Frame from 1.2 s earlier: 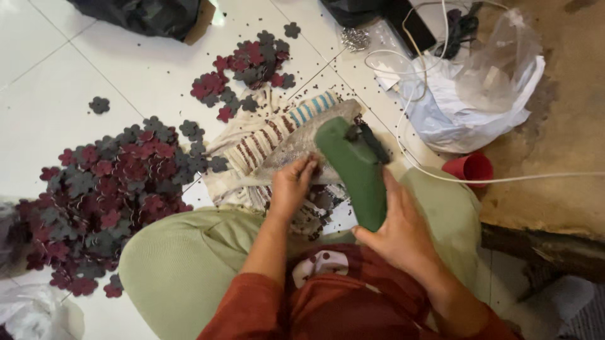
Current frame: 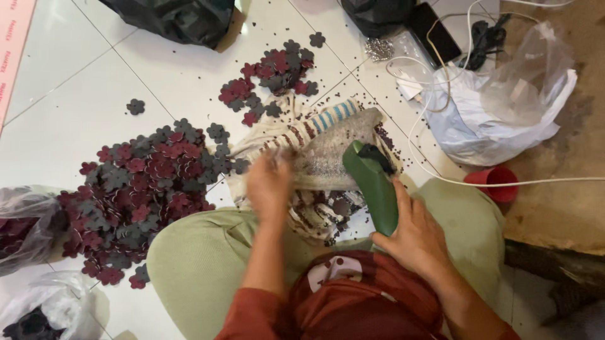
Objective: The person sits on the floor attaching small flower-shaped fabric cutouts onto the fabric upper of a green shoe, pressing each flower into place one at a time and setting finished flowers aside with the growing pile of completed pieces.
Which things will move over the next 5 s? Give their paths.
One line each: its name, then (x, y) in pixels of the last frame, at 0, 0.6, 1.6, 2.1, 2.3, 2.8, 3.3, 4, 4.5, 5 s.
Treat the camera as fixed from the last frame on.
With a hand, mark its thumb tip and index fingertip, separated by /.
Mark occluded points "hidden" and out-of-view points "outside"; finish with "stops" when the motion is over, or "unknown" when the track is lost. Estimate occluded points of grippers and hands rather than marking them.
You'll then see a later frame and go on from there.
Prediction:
green shoe last: (373, 187) (371, 191) (370, 195) (364, 192) (364, 192) (364, 192) (364, 193) (365, 191) (499, 161) (366, 170)
small metal hole punch: (278, 156) (249, 122) (278, 142) (308, 167) (295, 156) (304, 164) (307, 166) (326, 172) (332, 169) (332, 170)
gray flower cutout: (285, 155) (201, 97) stops
maroon flower cutout: (250, 119) (249, 119) (301, 147) (325, 181) (324, 182) (324, 182) (324, 182) (328, 182) hidden hidden
left hand: (284, 158)/(276, 155) (251, 131)/(248, 114) (290, 143)/(281, 142) (319, 176)/(307, 171) (300, 157)/(303, 156) (313, 167)/(313, 162) (315, 170)/(316, 165) (327, 177)/(332, 170) (333, 176)/(335, 169) (333, 176)/(335, 168)
right hand: (374, 237)/(399, 177) (374, 241)/(396, 177) (372, 246)/(395, 182) (366, 243)/(390, 182) (367, 245)/(390, 184) (367, 245)/(390, 184) (367, 245)/(391, 183) (369, 244)/(393, 183) (390, 242)/(410, 210) (372, 240)/(402, 168)

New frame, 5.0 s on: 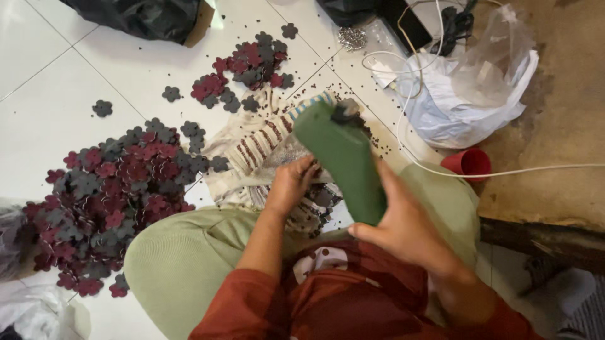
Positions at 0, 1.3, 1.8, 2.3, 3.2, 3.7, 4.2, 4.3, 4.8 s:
green shoe last: (344, 161) (361, 184) (351, 192) (357, 177) (351, 186) (353, 182) (349, 176) stops
small metal hole punch: (313, 163) (311, 159) (265, 150) (304, 166) (234, 111) (269, 130) (293, 174) (298, 184) (279, 157)
gray and maroon flower cutout: (250, 104) (250, 104) (250, 104) (250, 104) (248, 108) (284, 130) (306, 171) stops
left hand: (314, 169)/(315, 161) (313, 166)/(316, 158) (271, 150)/(277, 147) (307, 172)/(302, 166) (246, 110)/(235, 111) (274, 135)/(266, 130) (292, 185)/(297, 178) (295, 185)/(296, 173) (286, 161)/(288, 152)
right hand: (354, 229)/(379, 156) (370, 241)/(386, 172) (365, 247)/(375, 181) (360, 230)/(382, 168) (356, 236)/(372, 172) (358, 235)/(378, 173) (351, 230)/(376, 168) (351, 231)/(376, 168) (350, 235)/(374, 170)

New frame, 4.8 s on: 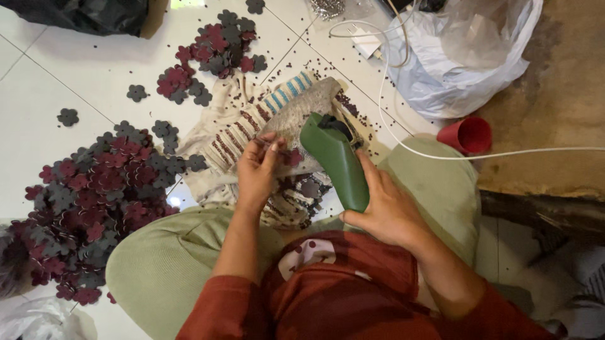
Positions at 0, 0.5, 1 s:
small metal hole punch: (267, 143) (269, 145) (295, 155)
left hand: (274, 146)/(275, 136) (279, 150)/(280, 142) (294, 159)/(296, 150)

